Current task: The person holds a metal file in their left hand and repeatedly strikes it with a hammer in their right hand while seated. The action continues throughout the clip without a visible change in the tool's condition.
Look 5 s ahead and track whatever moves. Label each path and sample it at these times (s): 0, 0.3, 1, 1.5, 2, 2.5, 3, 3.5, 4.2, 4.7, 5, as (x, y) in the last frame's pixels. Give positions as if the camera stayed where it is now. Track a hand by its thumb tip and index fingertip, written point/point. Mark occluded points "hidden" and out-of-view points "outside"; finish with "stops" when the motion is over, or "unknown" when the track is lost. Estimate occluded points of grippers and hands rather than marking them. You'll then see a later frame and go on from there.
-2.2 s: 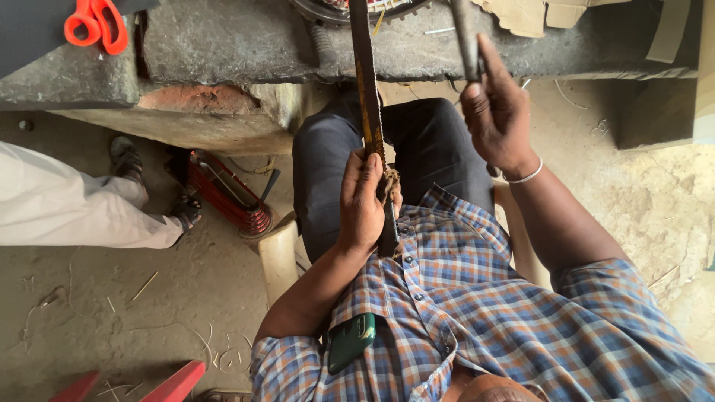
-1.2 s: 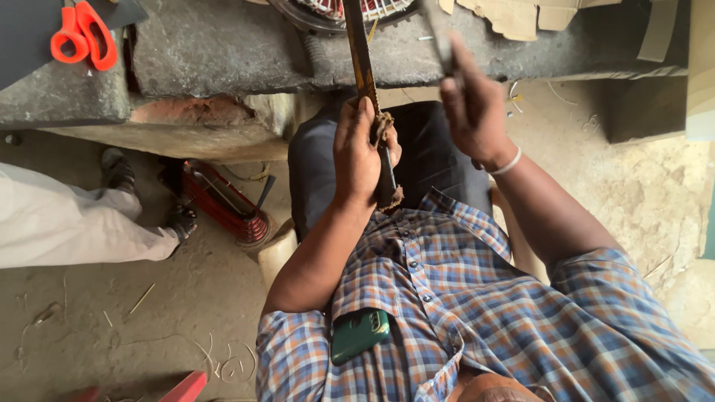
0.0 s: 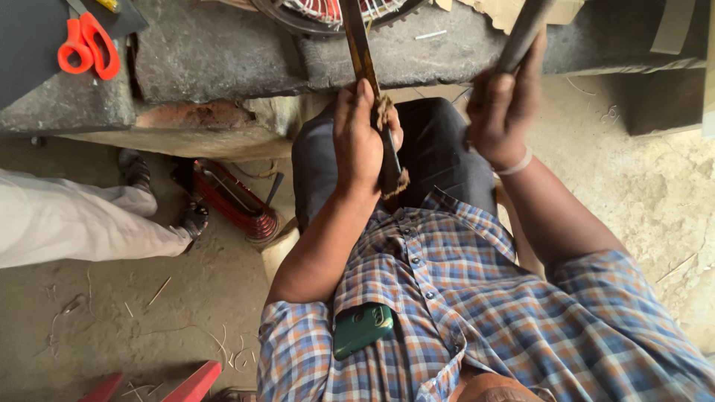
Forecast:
long yellow and black serrated metal blade: (361, 50) (375, 51) (368, 57) (361, 43) (345, 96) (500, 95) (507, 69) (507, 68) (504, 64) (495, 67) (494, 69)
metal rod hammer: (514, 50) (420, 54) (489, 47) (410, 44) (455, 101) (466, 147) (469, 123) (474, 117) (469, 113) stops
left hand: (363, 84)/(377, 94) (386, 94)/(398, 102) (374, 92)/(386, 100) (364, 72)/(385, 85) (339, 196)/(352, 183) (387, 209)/(378, 202) unknown
right hand: (501, 73)/(496, 20) (436, 93)/(440, 51) (472, 76)/(486, 27) (456, 64)/(454, 43) (427, 121)/(442, 128) (433, 179)/(421, 140) (435, 133)/(433, 135) (438, 128)/(436, 130) (436, 126)/(434, 127) (435, 128)/(432, 129) (432, 132)/(427, 129)

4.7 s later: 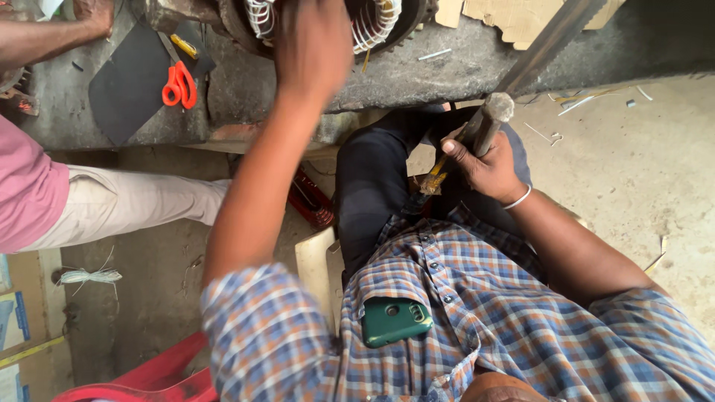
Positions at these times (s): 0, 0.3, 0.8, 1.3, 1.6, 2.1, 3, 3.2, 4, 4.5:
long yellow and black serrated metal blade: (516, 80) (514, 83) (395, 159) (329, 143) (340, 127) (347, 128) (348, 130) (345, 132) (351, 144) (351, 140)
metal rod hammer: (485, 132) (482, 134) (458, 168) (439, 130) (451, 93) (446, 94) (411, 98) (445, 92) (435, 104) (433, 108)
left hand: (340, 41)/(333, 16) (348, 207)/(346, 169) (356, 246)/(350, 245) (338, 201)/(342, 201) (350, 171)/(358, 173) (356, 174)/(365, 171) (351, 172)/(364, 175) (346, 172)/(360, 176) (349, 186)/(365, 187) (353, 180)/(368, 180)
right hand: (446, 145)/(448, 144) (442, 149)/(442, 145) (444, 188)/(441, 182) (440, 156)/(436, 161) (450, 134)/(464, 87) (437, 135)/(460, 83) (425, 124)/(429, 87) (433, 118)/(449, 75) (434, 137)/(449, 91) (438, 136)/(450, 93)

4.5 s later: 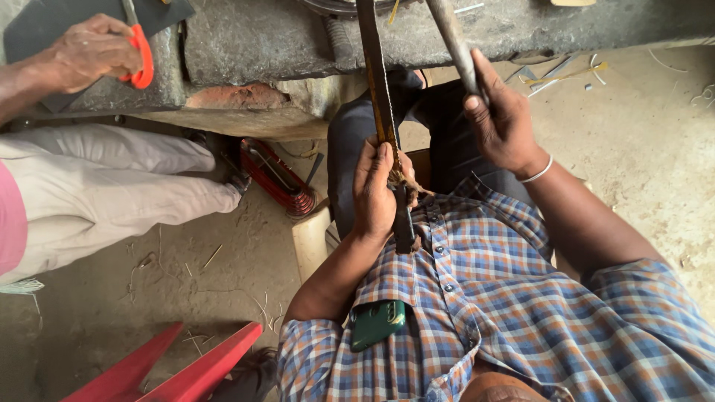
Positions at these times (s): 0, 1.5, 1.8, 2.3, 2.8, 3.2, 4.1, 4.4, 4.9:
long yellow and black serrated metal blade: (380, 100) (385, 129) (378, 125) (368, 90) (368, 69) (371, 59) (379, 47) (375, 42) (383, 59)
metal rod hammer: (465, 67) (487, 83) (482, 84) (479, 72) (493, 60) (483, 51) (441, 56) (519, 60) (508, 53)
left hand: (381, 145)/(396, 146) (384, 172)/(397, 169) (377, 165)/(391, 166) (364, 125)/(380, 129) (360, 90)/(377, 102) (364, 81)/(383, 93) (374, 66)/(392, 73) (368, 57)/(389, 62) (377, 89)/(392, 96)
right hand: (469, 97)/(484, 51) (486, 112)/(502, 72) (481, 112)/(495, 73) (471, 101)/(493, 54) (471, 80)/(498, 38) (481, 77)/(507, 33) (453, 80)/(464, 37) (480, 81)/(506, 34) (496, 87)/(531, 29)

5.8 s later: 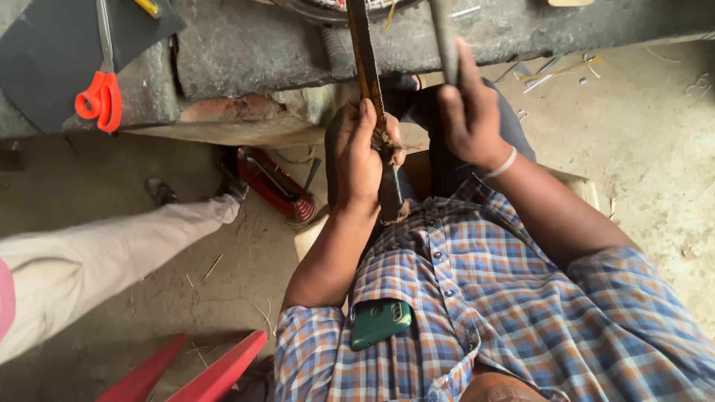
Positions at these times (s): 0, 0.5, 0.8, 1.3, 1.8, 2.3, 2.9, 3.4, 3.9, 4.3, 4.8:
long yellow and black serrated metal blade: (368, 73) (373, 96) (369, 94) (366, 102) (378, 119) (364, 117) (357, 81) (361, 72) (361, 89) (356, 77) (361, 67)
metal rod hammer: (449, 58) (430, 70) (435, 72) (453, 59) (460, 61) (451, 70) (418, 66) (415, 64) (407, 75) (503, 70) (496, 73)
left hand: (362, 98)/(380, 111) (370, 134)/(385, 136) (369, 129)/(382, 124) (364, 141)/(378, 141) (369, 158)/(386, 160) (361, 157)/(376, 160) (351, 111)/(367, 116) (355, 102)/(370, 108) (359, 125)/(372, 126) (351, 107)/(365, 111) (355, 93)/(370, 99)
right hand: (443, 83)/(455, 34) (435, 103)/(443, 60) (442, 105)/(450, 59) (458, 85)/(471, 38) (458, 91)/(470, 44) (452, 100)/(466, 51) (429, 94)/(435, 51) (422, 94)/(429, 52) (424, 102)/(430, 59) (460, 93)/(488, 47) (458, 90)/(484, 50)

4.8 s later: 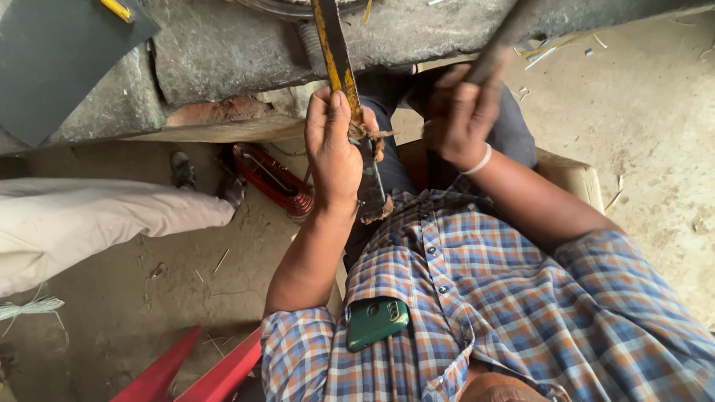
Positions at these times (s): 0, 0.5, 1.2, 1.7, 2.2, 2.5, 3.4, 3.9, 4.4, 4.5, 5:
long yellow and black serrated metal blade: (340, 67) (343, 62) (346, 58) (350, 60) (342, 59) (342, 79) (343, 90) (348, 93) (345, 111) (346, 119) (338, 124)
metal rod hammer: (486, 61) (467, 61) (397, 56) (408, 67) (399, 62) (406, 59) (405, 57) (391, 55) (412, 53) (420, 55) (475, 70)
left hand: (336, 95)/(352, 99) (341, 89)/(357, 93) (337, 78)/(353, 82) (341, 70)/(357, 75) (336, 78)/(352, 83) (343, 103)/(352, 107) (358, 129)/(362, 126) (355, 130)/(364, 131) (349, 153)/(361, 153) (351, 157)/(361, 157) (343, 162)/(355, 162)
right hand: (446, 82)/(473, 37) (438, 82)/(456, 31) (406, 87)/(409, 43) (426, 90)/(433, 47) (412, 86)/(417, 39) (407, 80)/(406, 43) (414, 90)/(396, 86) (405, 81)/(399, 88) (412, 77)/(409, 86) (422, 78)/(415, 87) (471, 99)/(450, 86)

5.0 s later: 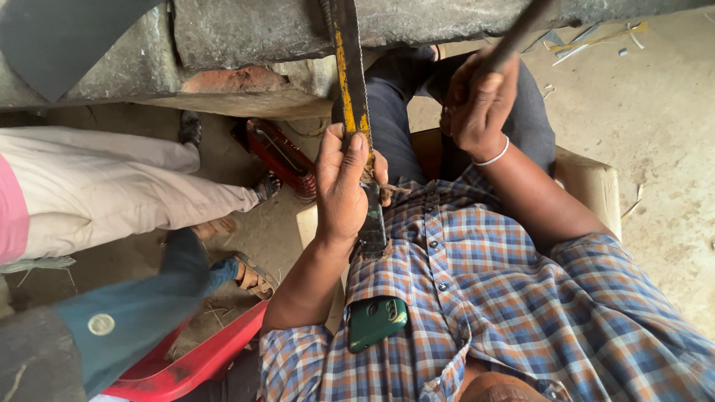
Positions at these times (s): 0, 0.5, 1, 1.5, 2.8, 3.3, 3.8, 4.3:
long yellow and black serrated metal blade: (353, 98) (367, 115) (352, 112) (350, 85) (371, 113) (363, 117) (353, 99) (349, 57)
metal rod hammer: (500, 54) (434, 54) (429, 53) (492, 56) (431, 47) (443, 49) (444, 51) (449, 44)
left hand: (354, 138)/(366, 139) (363, 153)/(376, 152) (348, 157)/(363, 156) (345, 120)/(358, 121) (372, 158)/(384, 155) (366, 164)/(378, 162) (351, 140)/(364, 139) (340, 86)/(356, 84)
right hand: (494, 83)/(473, 69) (434, 79)/(430, 85) (431, 80)/(427, 82) (470, 80)/(456, 67) (431, 73)/(425, 74) (446, 77)/(436, 82) (450, 82)/(440, 81) (450, 68)/(436, 67)

